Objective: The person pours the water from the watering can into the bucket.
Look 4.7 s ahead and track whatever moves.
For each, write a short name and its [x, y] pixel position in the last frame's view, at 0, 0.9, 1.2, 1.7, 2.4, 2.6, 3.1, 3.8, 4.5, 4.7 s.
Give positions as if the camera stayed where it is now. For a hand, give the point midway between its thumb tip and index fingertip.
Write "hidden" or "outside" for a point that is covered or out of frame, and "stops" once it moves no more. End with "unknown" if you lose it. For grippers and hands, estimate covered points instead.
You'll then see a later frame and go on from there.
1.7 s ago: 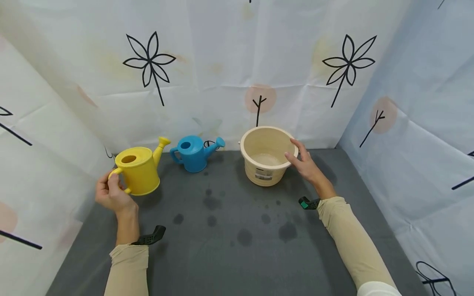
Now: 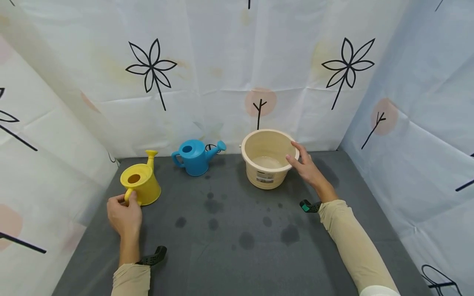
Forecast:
blue watering can: [194, 158] [194, 158] [194, 158] [194, 158] [194, 158] [195, 157] [194, 157] [196, 155] [203, 147] [206, 147]
left hand: [124, 196] [136, 168] [157, 156] [172, 147] [172, 149] [172, 152] [178, 162] [179, 159] [185, 149] [188, 149]

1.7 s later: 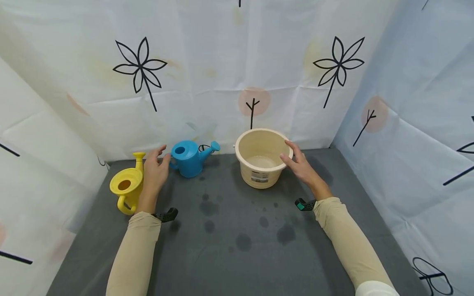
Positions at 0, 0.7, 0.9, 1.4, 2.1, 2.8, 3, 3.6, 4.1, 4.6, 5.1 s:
blue watering can: [187, 160] [187, 160] [187, 160] [189, 161] [191, 158] [200, 151] [202, 151] [209, 151] [211, 152] [213, 150] [215, 150]
left hand: [164, 149] [164, 151] [164, 154] [171, 164] [171, 161] [177, 151] [181, 150] [188, 149] [192, 148] [194, 144] [199, 139]

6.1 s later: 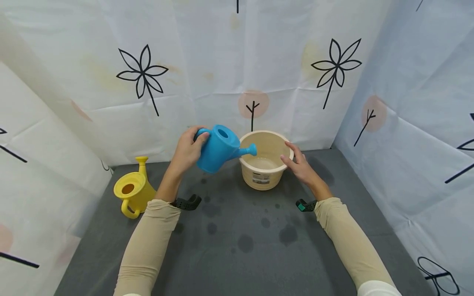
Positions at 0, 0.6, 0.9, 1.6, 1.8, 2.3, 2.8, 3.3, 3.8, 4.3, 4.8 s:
blue watering can: [218, 149] [222, 146] [222, 146] [223, 146] [223, 145] [224, 145] [225, 145] [227, 145] stops
left hand: [205, 131] [212, 127] [213, 127] [214, 126] [215, 126] [216, 126] [217, 126] [221, 126] [224, 125] stops

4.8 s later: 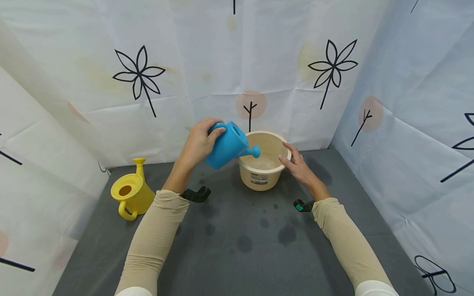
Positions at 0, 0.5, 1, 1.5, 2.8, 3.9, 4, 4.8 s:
left hand: [222, 125] [222, 124] [225, 124] [228, 124] [229, 124] [233, 124] stops

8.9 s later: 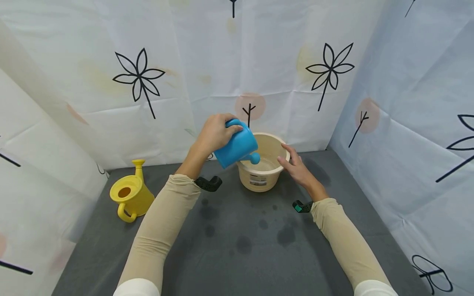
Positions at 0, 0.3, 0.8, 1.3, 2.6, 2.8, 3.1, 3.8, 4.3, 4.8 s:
blue watering can: [236, 144] [236, 145] [237, 144] [238, 142] [241, 137] [242, 137] [240, 136] [239, 135] [238, 134] [230, 135]
left hand: [239, 123] [240, 124] [245, 125] [247, 123] [253, 120] [254, 120] [254, 120] [252, 118] [251, 119] [234, 115]

